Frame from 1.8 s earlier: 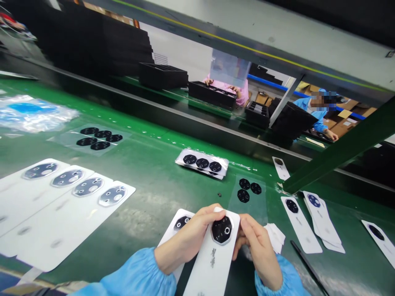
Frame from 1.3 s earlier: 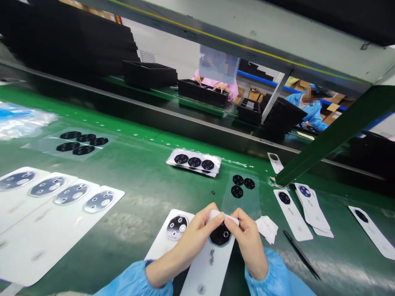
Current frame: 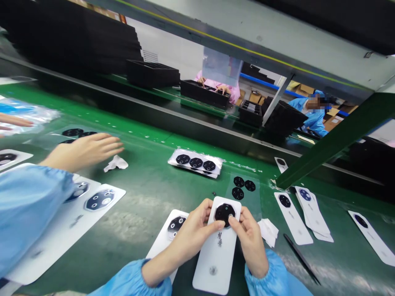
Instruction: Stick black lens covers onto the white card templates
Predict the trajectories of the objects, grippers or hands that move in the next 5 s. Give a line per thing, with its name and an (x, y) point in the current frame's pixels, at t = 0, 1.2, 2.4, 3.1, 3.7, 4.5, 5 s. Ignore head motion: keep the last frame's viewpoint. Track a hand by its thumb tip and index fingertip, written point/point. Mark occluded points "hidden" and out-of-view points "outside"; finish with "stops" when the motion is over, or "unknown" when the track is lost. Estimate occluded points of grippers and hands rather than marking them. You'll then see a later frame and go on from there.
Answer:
white card template with black lens cover: (217, 247) (222, 251) (214, 250) (214, 249) (214, 249) (194, 252) (198, 264)
left hand: (227, 221)/(221, 214) (225, 210)/(216, 221) (222, 205)/(215, 216) (219, 203)/(211, 215) (219, 203)/(211, 215) (212, 197)/(204, 210) (219, 206)/(210, 218)
right hand: (230, 214)/(228, 214) (238, 211)/(238, 223) (239, 213)/(227, 210) (238, 210)/(229, 210) (238, 211)/(230, 210) (229, 217)/(233, 217) (234, 198)/(235, 210)

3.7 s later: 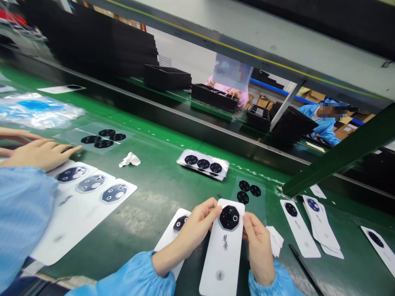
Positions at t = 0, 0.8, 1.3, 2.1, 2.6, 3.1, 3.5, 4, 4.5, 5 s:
white card template with black lens cover: (223, 249) (203, 251) (208, 262) (200, 254) (247, 167) (242, 162) stops
white card template: (170, 236) (170, 236) (170, 236) (170, 236) (167, 258) (171, 254) (199, 254) (216, 254) (213, 241) (213, 240)
left hand: (226, 205)/(217, 216) (219, 199)/(211, 211) (226, 209)/(216, 220) (217, 197)/(211, 210) (174, 244)/(194, 212) (171, 250)/(184, 222) (202, 247)/(209, 211) (212, 247)/(215, 211) (213, 233)/(214, 213) (216, 231)/(214, 214)
right hand: (243, 215)/(235, 214) (235, 220)/(238, 220) (240, 201)/(241, 213) (231, 247)/(231, 248) (260, 167)/(258, 169) (250, 164)/(251, 162) (242, 197)/(244, 193) (242, 195)/(243, 192) (245, 203)/(242, 193) (245, 203)/(242, 191)

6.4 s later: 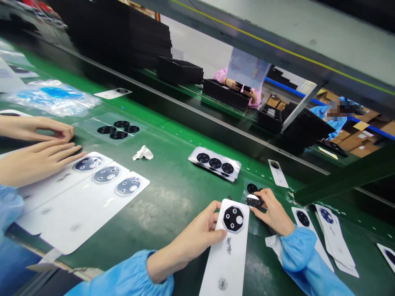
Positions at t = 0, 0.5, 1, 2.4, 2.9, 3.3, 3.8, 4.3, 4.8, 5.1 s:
white card template: (227, 248) (227, 249) (231, 249) (231, 248) (233, 256) (235, 258) (234, 258) (235, 258) (234, 260) (232, 261)
black lens cover: (254, 201) (270, 206) (260, 244) (259, 244) (252, 229) (243, 230) stops
left hand: (232, 235)/(229, 216) (230, 238)/(231, 217) (233, 235)/(236, 217) (235, 232)/(234, 217) (238, 233)/(240, 219) (238, 231)/(240, 221) (237, 231)/(238, 220) (237, 231)/(238, 220) (238, 230)/(240, 221) (235, 225)/(239, 223)
right hand: (254, 207)/(253, 195) (271, 213)/(268, 198) (258, 257)/(260, 229) (257, 257)/(259, 229) (254, 240)/(253, 219) (245, 240)/(244, 218) (244, 239)/(243, 218) (246, 240)/(243, 218) (244, 240)/(242, 219) (243, 242)/(241, 221)

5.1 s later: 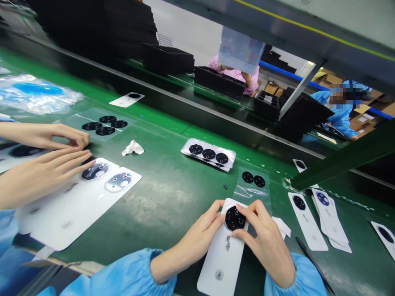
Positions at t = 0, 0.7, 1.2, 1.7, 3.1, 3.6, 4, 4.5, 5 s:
white card template: (225, 247) (215, 249) (215, 247) (217, 245) (225, 259) (219, 264) (212, 252) (205, 253) (206, 257)
black lens cover: (235, 218) (230, 220) (229, 217) (230, 216) (229, 229) (225, 234) (222, 221) (219, 222) (219, 224)
left hand: (227, 213)/(233, 211) (226, 211)/(229, 212) (225, 207)/(226, 210) (231, 210)/(230, 209) (233, 213)/(227, 221) (234, 217)/(226, 223) (229, 207)/(223, 210) (228, 204)/(227, 207) (232, 210)/(225, 214)
right hand: (238, 228)/(234, 209) (228, 229)/(234, 211) (245, 211)/(246, 196) (242, 215)/(240, 223) (238, 215)/(241, 229) (232, 217)/(235, 231) (235, 224)/(230, 221) (228, 231)/(226, 222) (230, 227)/(226, 221)

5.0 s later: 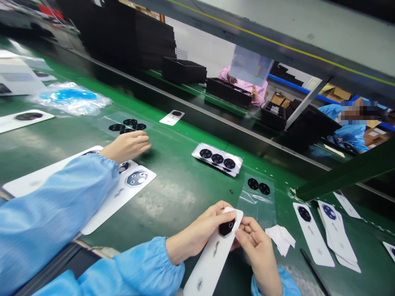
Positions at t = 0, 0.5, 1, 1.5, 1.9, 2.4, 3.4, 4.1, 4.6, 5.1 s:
white card template: (214, 253) (223, 256) (234, 253) (230, 244) (229, 245) (232, 252) (275, 158) (318, 183) stops
black lens cover: (226, 224) (233, 226) (237, 224) (238, 212) (238, 214) (238, 223) (275, 151) (319, 177) stops
left hand: (240, 212)/(232, 215) (240, 217)/(229, 225) (238, 215)/(232, 223) (234, 224)/(234, 194) (236, 218)/(235, 199) (235, 205)/(229, 212) (238, 237)/(238, 246) (229, 173)/(229, 172) (236, 173)/(238, 166) (236, 173)/(238, 166)
right hand: (236, 228)/(232, 222) (247, 218)/(250, 222) (251, 217)/(253, 219) (239, 219)/(249, 207) (245, 214)/(250, 210) (245, 216)/(244, 214) (276, 159)/(275, 160) (241, 165)/(240, 164) (238, 166)/(237, 166) (237, 166)/(236, 166)

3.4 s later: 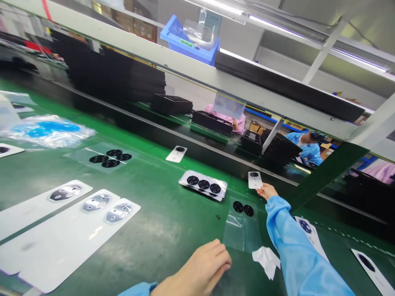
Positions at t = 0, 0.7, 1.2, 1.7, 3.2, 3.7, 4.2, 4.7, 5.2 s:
white card template: (255, 180) (285, 198) stops
black lens cover: (254, 174) (283, 193) stops
clear sheet of six black lens covers: (204, 184) (205, 185) (204, 183) (204, 184) (201, 163) (231, 222) (232, 238) (244, 237) (255, 188)
left hand: (227, 263)/(228, 274) (216, 198)/(216, 197) (223, 198)/(225, 190) (222, 197)/(224, 191) (210, 150)/(212, 157) (231, 173)/(231, 181) (233, 180)/(238, 187) (232, 185)/(240, 197) (249, 176)/(246, 173)
right hand: (257, 181)/(257, 181) (227, 189)/(226, 188) (224, 191)/(223, 191) (224, 190)/(222, 190) (219, 195)/(218, 192) (235, 188)/(233, 171) (260, 192)/(255, 193) (255, 214)/(245, 209) (280, 223)/(271, 216)

